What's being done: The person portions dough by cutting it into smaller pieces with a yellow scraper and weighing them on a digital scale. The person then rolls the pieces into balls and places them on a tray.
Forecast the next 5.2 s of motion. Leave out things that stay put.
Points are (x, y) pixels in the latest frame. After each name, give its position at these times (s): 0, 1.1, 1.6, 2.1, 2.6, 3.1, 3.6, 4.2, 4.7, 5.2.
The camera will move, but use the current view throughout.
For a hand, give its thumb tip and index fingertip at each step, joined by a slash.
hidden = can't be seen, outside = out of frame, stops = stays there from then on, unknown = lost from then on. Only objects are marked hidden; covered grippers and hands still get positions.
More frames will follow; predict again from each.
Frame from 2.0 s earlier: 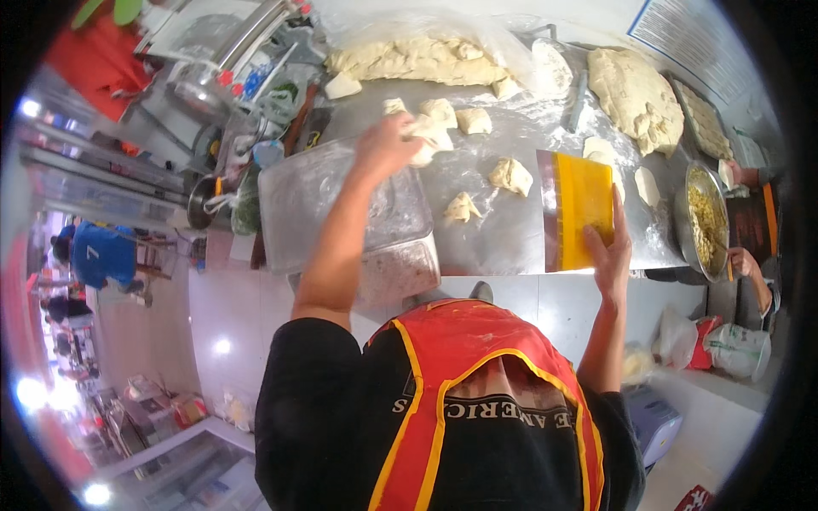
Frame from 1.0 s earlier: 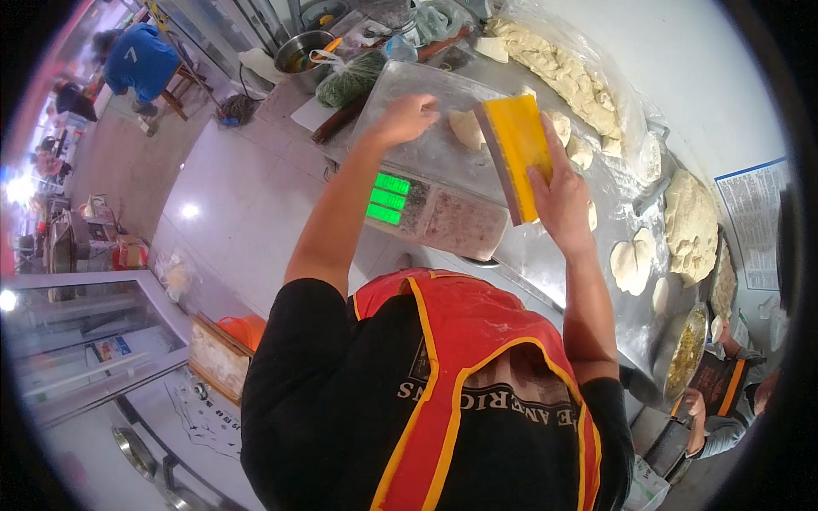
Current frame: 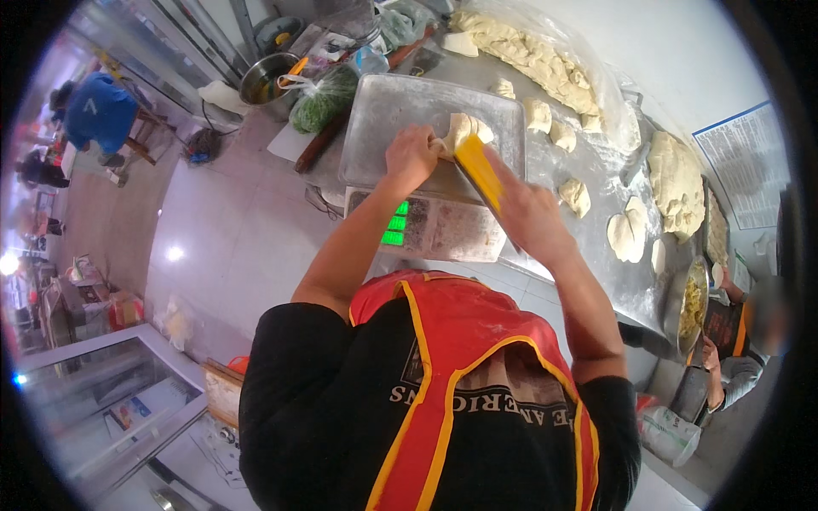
yellow dough scraper: (478, 172) (551, 160) (621, 209) (626, 247) (623, 211) (603, 158) (537, 146) (616, 174) (620, 193) (622, 194)
dough piece: (468, 132) (461, 135) (450, 58) (441, 61) stops
dough piece: (504, 89) (504, 89) (504, 89) (493, 102) (584, 153) (575, 209) (561, 222) (566, 215) (562, 223) (551, 232)
left hand: (439, 142)/(430, 141) (453, 145)/(434, 132) (464, 50)/(444, 46) (492, 104)/(494, 86) (575, 162)/(583, 150) (564, 233)/(566, 220) (559, 241)/(559, 225) (572, 232)/(573, 214) (568, 225)/(564, 207) (554, 232)/(551, 230)
right hand: (506, 202)/(494, 146) (574, 173)/(587, 124) (631, 227)/(652, 197) (632, 267)/(651, 242) (638, 224)/(651, 202) (630, 169)/(639, 137) (551, 135)/(540, 103) (636, 178)/(638, 148) (640, 200)/(645, 173) (640, 200)/(643, 173)

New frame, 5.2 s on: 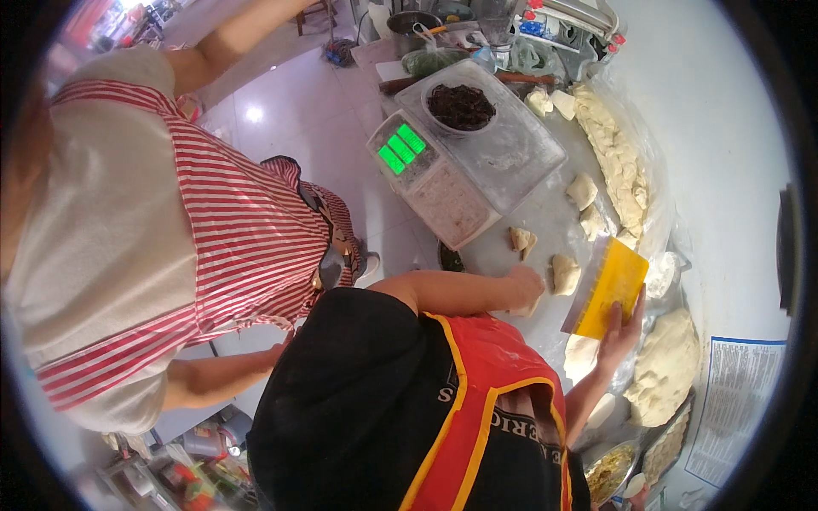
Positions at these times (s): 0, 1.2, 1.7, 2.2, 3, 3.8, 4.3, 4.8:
yellow dough scraper: (607, 289) (601, 278) (526, 164) (517, 149) (497, 156) (560, 236) (576, 277) (574, 345)
dough piece: (527, 301) (495, 136) (495, 136) (488, 137) (505, 135) (501, 137) (549, 110) (571, 140)
left hand: (528, 296)/(526, 294) (484, 97)/(470, 108) (422, 84)/(429, 96) (492, 143)/(479, 128) (477, 142)/(470, 137) (470, 109)/(464, 115) (561, 105)/(556, 99) (580, 192)/(582, 189)
right hand: (621, 306)/(640, 286) (610, 299)/(632, 278) (544, 182)/(557, 142) (533, 166)/(540, 127) (528, 181)/(516, 143) (577, 253)/(599, 225) (584, 302)/(611, 284) (574, 370)/(601, 365)

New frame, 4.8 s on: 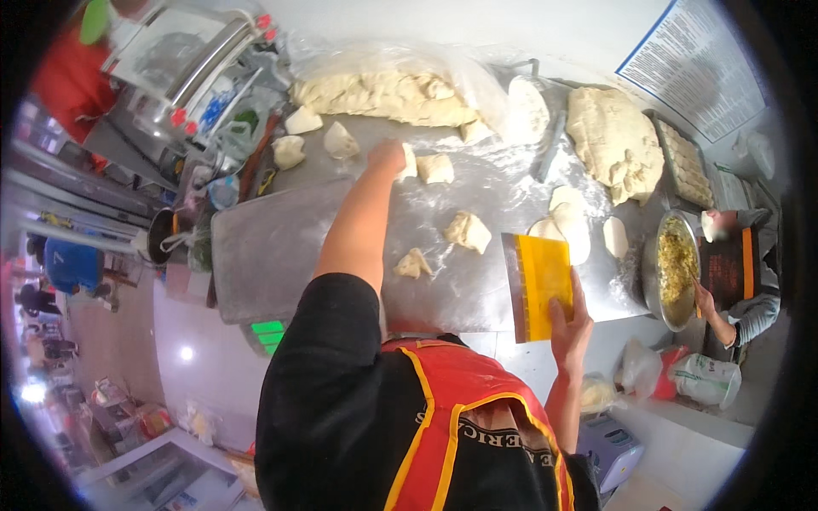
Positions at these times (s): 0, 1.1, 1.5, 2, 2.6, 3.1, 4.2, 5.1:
yellow dough scraper: (538, 286) (312, 271) (297, 269) (288, 264) (421, 257) (436, 254) (569, 291) (446, 252)
dough piece: (406, 161) (291, 253) (291, 253) (300, 227) (300, 245) (307, 234) (383, 138) (383, 138)
dough piece: (436, 169) (436, 169) (436, 169) (436, 169) hidden hidden (442, 168) (310, 232)
left hand: (402, 155)/(400, 149) (244, 259)/(255, 262) (268, 258)/(263, 250) (292, 241)/(291, 244) (212, 264)/(215, 257) (304, 244)/(283, 228) (442, 177)/(435, 160) (217, 249)/(227, 237)
right hand: (559, 302)/(575, 270) (344, 262)/(307, 238) (325, 263)/(284, 242) (319, 264)/(279, 250) (444, 249)/(427, 208) (464, 249)/(452, 209) (585, 304)/(602, 274) (478, 255)/(473, 211)

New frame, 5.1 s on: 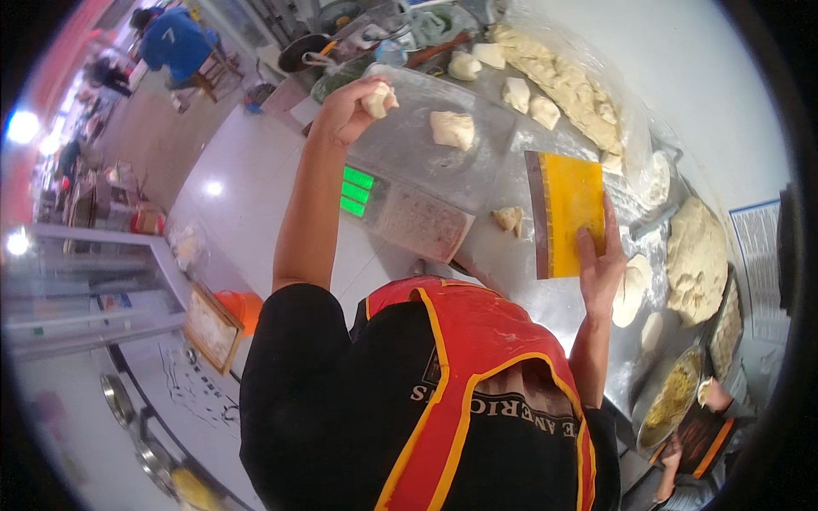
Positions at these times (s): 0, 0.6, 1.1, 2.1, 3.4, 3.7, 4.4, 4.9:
yellow dough scraper: (566, 213) (548, 211) (550, 218) (544, 213) (529, 195) (485, 160) (485, 152) (498, 169)
left hand: (371, 82)/(384, 80) (395, 103)/(398, 99) (435, 119)/(423, 116) (388, 94)/(388, 95) (418, 117)/(413, 116) (443, 127)/(437, 124) (395, 132)/(387, 144) (442, 115)/(450, 113)
right hand: (588, 232)/(606, 195) (570, 228)/(585, 191) (572, 237)/(589, 201) (567, 229)/(582, 193) (551, 212)/(562, 172) (512, 181)/(511, 137) (509, 157)/(511, 113) (525, 166)/(529, 143)

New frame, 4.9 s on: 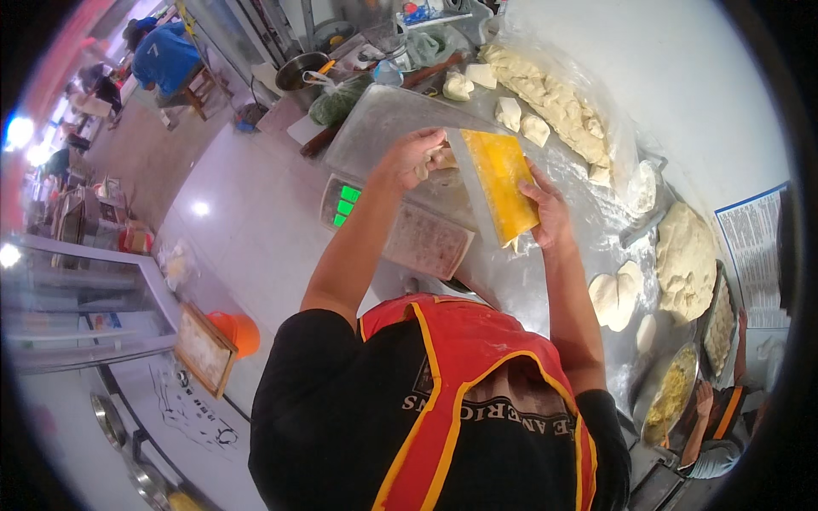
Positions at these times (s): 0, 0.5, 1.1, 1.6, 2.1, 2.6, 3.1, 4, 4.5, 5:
yellow dough scraper: (496, 185) (528, 196) (555, 212) (621, 275) (619, 315) (597, 256) (560, 210) (432, 160) (498, 199) (539, 218)
dough piece: (445, 158) (445, 158) (462, 153) (547, 162) (540, 166) stops
dough piece: hidden hidden hidden (564, 240) (563, 242) (440, 147) (436, 148) (445, 146) (434, 151) (434, 151)
left hand: (441, 134)/(448, 132) (425, 146)/(411, 142) (452, 149)/(455, 136) (541, 149)/(539, 150) (549, 243)/(550, 229) (424, 160)/(413, 141) (348, 124)/(355, 128) (420, 169)/(406, 170) (378, 143)/(379, 147) (354, 115)/(363, 120)
right hand: (522, 182)/(525, 160) (551, 199)/(559, 175) (577, 219)/(590, 197) (633, 293)/(644, 280) (629, 331)/(640, 324) (613, 270)/(624, 255) (582, 220)/(596, 195) (463, 185)/(443, 147) (524, 208)/(515, 169) (561, 221)/(568, 184)

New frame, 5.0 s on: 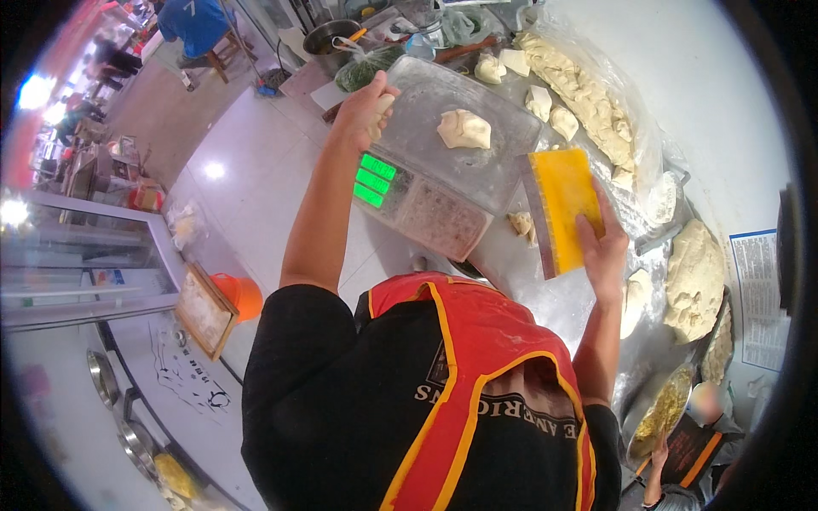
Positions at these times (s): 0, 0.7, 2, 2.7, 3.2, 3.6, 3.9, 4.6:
yellow dough scraper: (564, 211) (632, 282) (552, 201) (588, 247) (638, 226) (634, 243) (637, 261) (632, 244)
dough piece: (564, 123) (564, 123) (564, 123) (564, 123) (564, 123) (561, 125) (573, 136) (609, 194)
dough piece: (464, 129) (572, 173) (577, 214) stops
lump of dough scraps: (521, 226) (521, 226) (499, 174) (449, 132) (459, 128) stops
left hand: (385, 83)/(394, 89) (568, 164)/(559, 154) (506, 172)/(509, 167) (452, 117)/(448, 99) (535, 107)/(526, 83) (562, 139)/(559, 110) (565, 139)/(570, 127) (525, 122)/(531, 90)
right hand: (586, 217)/(596, 180) (646, 301)/(666, 280) (561, 211)/(574, 205) (595, 264)/(607, 266) (645, 243)/(652, 243) (640, 262)/(643, 263) (638, 280)/(642, 280) (638, 265)/(642, 265)

